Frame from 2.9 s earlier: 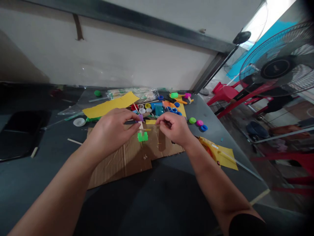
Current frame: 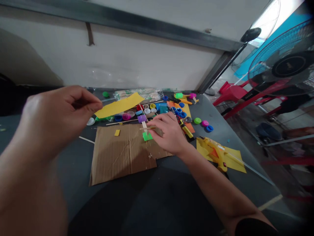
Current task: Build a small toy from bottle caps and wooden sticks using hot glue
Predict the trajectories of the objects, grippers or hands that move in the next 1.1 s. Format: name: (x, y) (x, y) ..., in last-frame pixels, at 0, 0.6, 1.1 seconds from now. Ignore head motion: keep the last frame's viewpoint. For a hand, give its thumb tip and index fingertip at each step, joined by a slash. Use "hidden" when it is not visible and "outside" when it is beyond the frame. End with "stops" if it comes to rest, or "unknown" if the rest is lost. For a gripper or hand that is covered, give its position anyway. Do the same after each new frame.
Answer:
left hand: (98, 104)/(97, 103) (146, 136)/(147, 133) (150, 133)/(148, 133)

